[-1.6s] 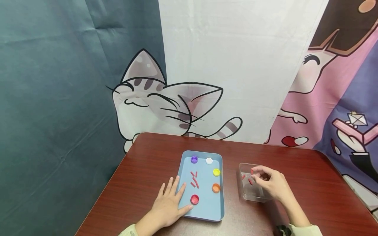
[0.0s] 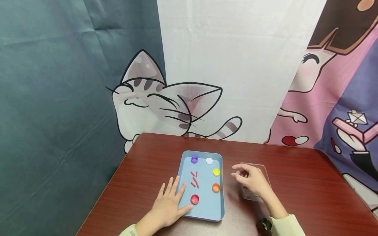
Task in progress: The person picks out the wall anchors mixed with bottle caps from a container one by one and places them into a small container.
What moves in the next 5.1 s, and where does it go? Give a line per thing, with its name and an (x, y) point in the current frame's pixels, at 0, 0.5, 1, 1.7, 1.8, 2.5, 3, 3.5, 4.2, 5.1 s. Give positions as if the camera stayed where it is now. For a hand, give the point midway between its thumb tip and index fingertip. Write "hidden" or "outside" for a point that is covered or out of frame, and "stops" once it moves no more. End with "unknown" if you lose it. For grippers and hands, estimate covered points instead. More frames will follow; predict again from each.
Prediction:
red wall anchor: (196, 174) (196, 174) (196, 174) (196, 174) (196, 174) (196, 174) (196, 174) (197, 174) (204, 171) (230, 171)
right hand: (233, 174) (221, 173) (209, 173) (199, 175) (198, 175) (196, 177) (195, 177) (196, 176) (203, 174) (232, 175)

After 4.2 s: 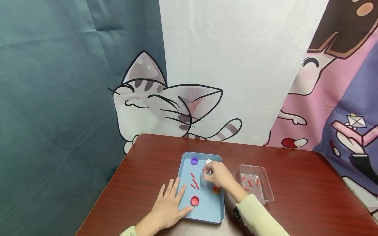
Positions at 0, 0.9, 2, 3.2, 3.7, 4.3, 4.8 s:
red wall anchor: (204, 172) (230, 173) (258, 182) (258, 193) stops
right hand: (203, 175) (232, 176) (260, 186) (258, 179) (235, 175) (211, 174) (199, 175)

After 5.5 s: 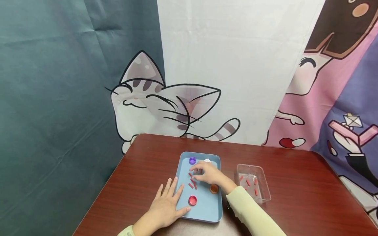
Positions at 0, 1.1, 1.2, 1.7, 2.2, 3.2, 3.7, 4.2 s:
red wall anchor: (190, 175) (190, 175) (190, 175) (190, 175) (192, 175) (220, 169) (239, 169) (253, 171)
right hand: (191, 176) (189, 177) (189, 177) (190, 177) (192, 177) (221, 172) (241, 172) (254, 175)

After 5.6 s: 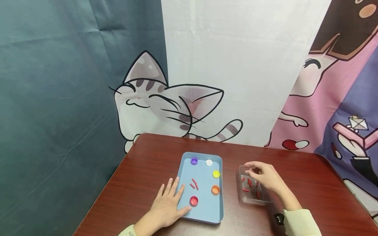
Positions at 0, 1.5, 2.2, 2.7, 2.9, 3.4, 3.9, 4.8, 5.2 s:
red wall anchor: (194, 181) (194, 181) (194, 181) (193, 180) (193, 180) (194, 181) (194, 180) (208, 176) (214, 175)
right hand: (246, 172) (201, 177) (192, 181) (192, 181) (192, 182) (192, 183) (193, 183) (207, 179) (215, 178)

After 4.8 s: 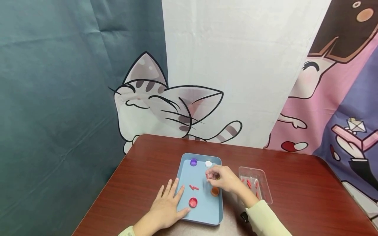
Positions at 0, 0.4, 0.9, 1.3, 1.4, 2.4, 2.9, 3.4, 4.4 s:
red wall anchor: (207, 177) (214, 177) (229, 176) (243, 177) (247, 177) (259, 178) (256, 186) stops
right hand: (207, 180) (214, 180) (229, 179) (242, 180) (247, 180) (260, 181) (255, 179) (227, 180) (198, 187)

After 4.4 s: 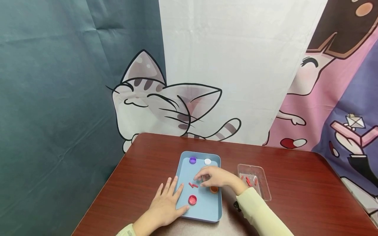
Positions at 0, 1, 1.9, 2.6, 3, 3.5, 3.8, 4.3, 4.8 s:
red wall anchor: (196, 186) (195, 186) (195, 185) (201, 178) (212, 175) (223, 173) (232, 171) (245, 171) (250, 171)
right hand: (197, 185) (195, 188) (194, 188) (201, 181) (213, 178) (223, 176) (232, 174) (246, 174) (250, 174)

